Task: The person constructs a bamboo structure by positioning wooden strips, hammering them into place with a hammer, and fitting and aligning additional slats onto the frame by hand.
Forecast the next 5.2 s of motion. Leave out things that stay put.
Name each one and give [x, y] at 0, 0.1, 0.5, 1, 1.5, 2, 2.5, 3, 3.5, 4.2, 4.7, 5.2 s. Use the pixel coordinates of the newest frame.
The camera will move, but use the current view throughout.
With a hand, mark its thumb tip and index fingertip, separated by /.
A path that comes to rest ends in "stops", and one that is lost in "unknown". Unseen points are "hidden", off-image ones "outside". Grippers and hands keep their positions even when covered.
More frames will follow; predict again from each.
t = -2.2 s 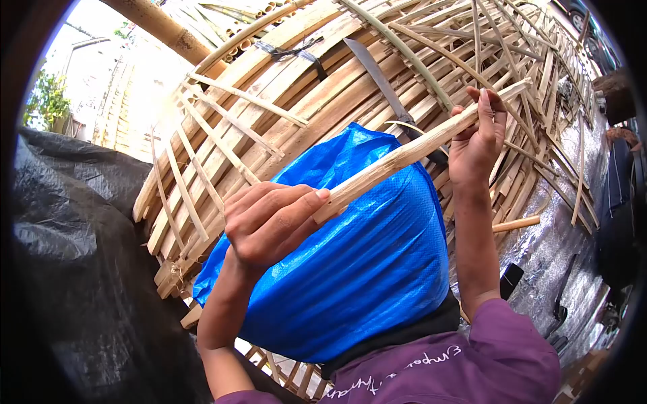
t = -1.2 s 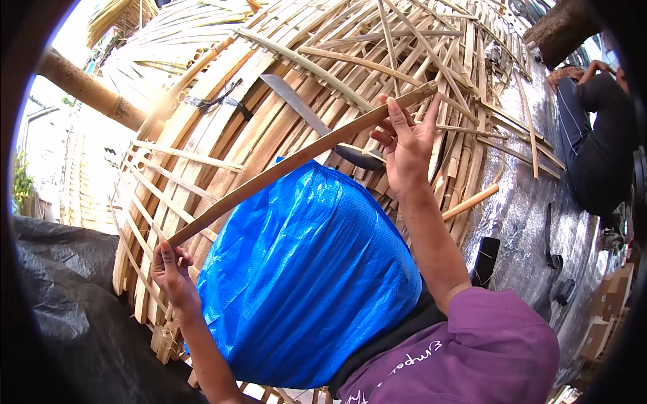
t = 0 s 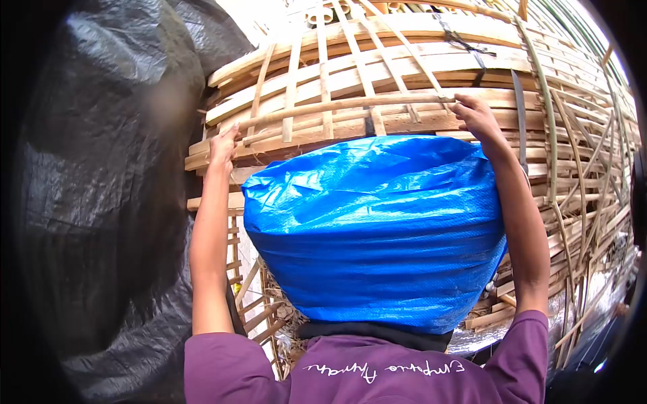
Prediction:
left hand: [239, 123]/[240, 130] [241, 124]/[242, 131] [244, 131]/[243, 137] [241, 135]/[242, 137] stops
right hand: [449, 104]/[452, 96] [448, 104]/[452, 97] [446, 110]/[450, 103] [448, 112]/[450, 105] [453, 111]/[449, 101] [454, 101]/[449, 103] [448, 97]/[446, 104] [449, 97]/[449, 103] [448, 97]/[450, 103] [448, 97]/[448, 103] [448, 97]/[447, 103] [456, 89]/[457, 97]

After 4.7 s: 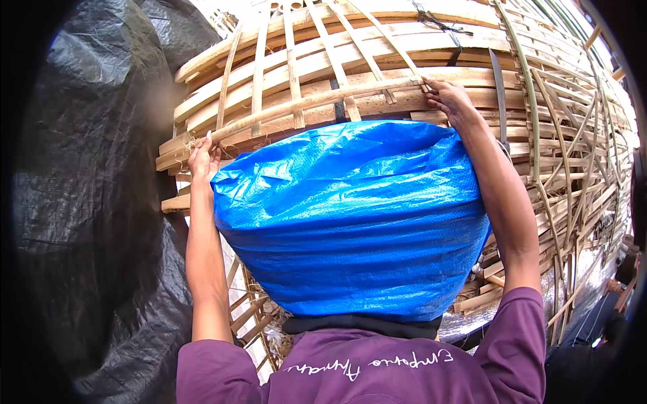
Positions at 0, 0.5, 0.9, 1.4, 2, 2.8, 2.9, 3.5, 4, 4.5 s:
long flat bamboo strip: [311, 101] [314, 96] [310, 83] [317, 72] [321, 91] [311, 86] [310, 86] [306, 83] [281, 71] [299, 78]
bamboo slat frame: [311, 59] [314, 57] [311, 47] [312, 41] [308, 56] [283, 56] [282, 56] [281, 54] [266, 46] [280, 51]
wooden-handled hammer: hidden hidden hidden hidden hidden [530, 280] [530, 280] [530, 280] [530, 280] [496, 288]
left hand: [208, 134]/[208, 137] [207, 134]/[212, 136] [194, 130]/[197, 131] [188, 128]/[194, 126] [203, 149]/[211, 147] [209, 161]/[221, 159] [206, 161]/[217, 158] [204, 161]/[209, 154] stops
right hand: [423, 77]/[422, 83] [430, 68]/[432, 76] [437, 58]/[439, 66] [446, 45]/[446, 54] [438, 52]/[439, 59] [394, 35]/[401, 44] [393, 37]/[403, 47] [410, 29]/[423, 36] [545, 254]/[546, 251] [499, 304]/[506, 296]

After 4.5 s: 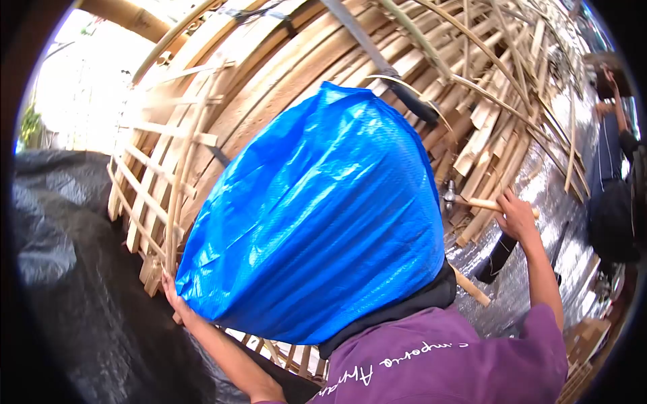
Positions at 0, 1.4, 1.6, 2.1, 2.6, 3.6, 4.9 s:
long flat bamboo strip: [185, 157] [176, 167] [177, 166] [176, 168] [177, 166] [178, 165] [181, 173]
wooden-handled hammer: [483, 204] [236, 54] [224, 38] [236, 58] [231, 64] [277, 28] [283, 35]
left hand: [166, 274]/[169, 267] [166, 274]/[167, 269] [166, 276]/[168, 270] [166, 276]/[167, 271] [167, 275]/[167, 270] [168, 273]/[170, 266] [186, 265]/[176, 256]
right hand: [501, 211]/[502, 200] [255, 62]/[268, 59] [248, 56]/[260, 53] [250, 62]/[260, 57] [245, 69]/[256, 65] [291, 47]/[295, 35] [272, 73]/[266, 51]

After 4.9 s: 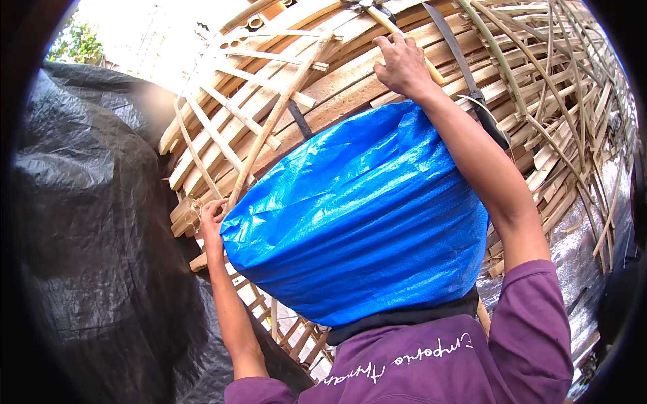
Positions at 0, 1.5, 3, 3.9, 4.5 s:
long flat bamboo strip: [271, 121] [254, 89] [227, 132] stops
left hand: [234, 211]/[225, 199] [204, 208]/[204, 205] [184, 149]/[187, 148] [259, 122]/[259, 124] [266, 124]/[268, 125]
right hand: [380, 61]/[378, 40] [380, 65]/[381, 49] [366, 99]/[367, 88] [372, 101]/[373, 90] [370, 102]/[372, 91]

